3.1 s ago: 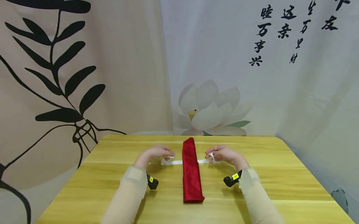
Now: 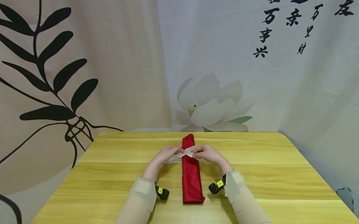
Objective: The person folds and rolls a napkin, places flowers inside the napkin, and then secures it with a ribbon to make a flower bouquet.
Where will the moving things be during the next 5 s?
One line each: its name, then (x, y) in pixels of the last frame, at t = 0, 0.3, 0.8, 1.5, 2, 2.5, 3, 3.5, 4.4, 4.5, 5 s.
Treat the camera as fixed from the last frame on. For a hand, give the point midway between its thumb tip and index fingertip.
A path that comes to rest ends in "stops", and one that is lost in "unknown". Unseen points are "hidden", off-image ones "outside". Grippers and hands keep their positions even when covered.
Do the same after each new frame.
left hand: (179, 150) (184, 152) (182, 152) (182, 149) (181, 147) (172, 149) (167, 150) (161, 150) (151, 151) (150, 151) (147, 151)
right hand: (189, 155) (187, 154) (189, 148) (188, 151) (194, 148) (198, 149) (202, 151) (207, 153) (216, 154) (217, 154) (220, 153)

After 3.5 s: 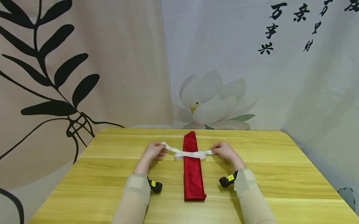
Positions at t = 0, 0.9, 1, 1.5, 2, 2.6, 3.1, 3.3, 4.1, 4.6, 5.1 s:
left hand: (162, 147) (153, 148) (152, 148) (148, 148) (147, 149) (146, 149) (161, 142) (174, 146) (180, 153) stops
right hand: (208, 151) (218, 152) (218, 152) (222, 151) (224, 151) (225, 151) (212, 143) (203, 146) (195, 150) (195, 153) (198, 149)

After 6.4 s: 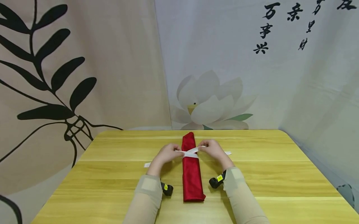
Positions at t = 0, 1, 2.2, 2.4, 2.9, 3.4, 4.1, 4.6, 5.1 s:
right hand: (195, 148) (198, 148) (192, 151) (190, 153) (186, 157) (183, 158) (194, 153) (190, 156) (186, 156)

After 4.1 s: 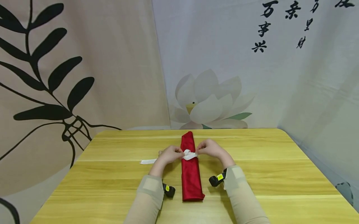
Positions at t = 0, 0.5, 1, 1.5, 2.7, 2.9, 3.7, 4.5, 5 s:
right hand: (193, 153) (189, 156) (185, 155) (193, 153) (192, 155) (191, 156) (188, 160) (190, 154) (190, 156)

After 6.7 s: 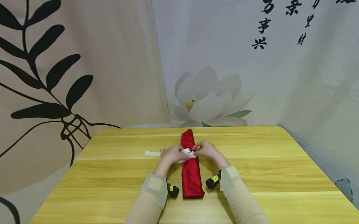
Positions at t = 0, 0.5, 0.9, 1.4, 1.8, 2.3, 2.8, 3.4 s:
left hand: (183, 156) (183, 156) (183, 156) (170, 156) (163, 158) (160, 157) stops
right hand: (190, 152) (191, 153) (191, 152) (192, 152) (193, 150) (201, 148) (209, 150) (219, 153)

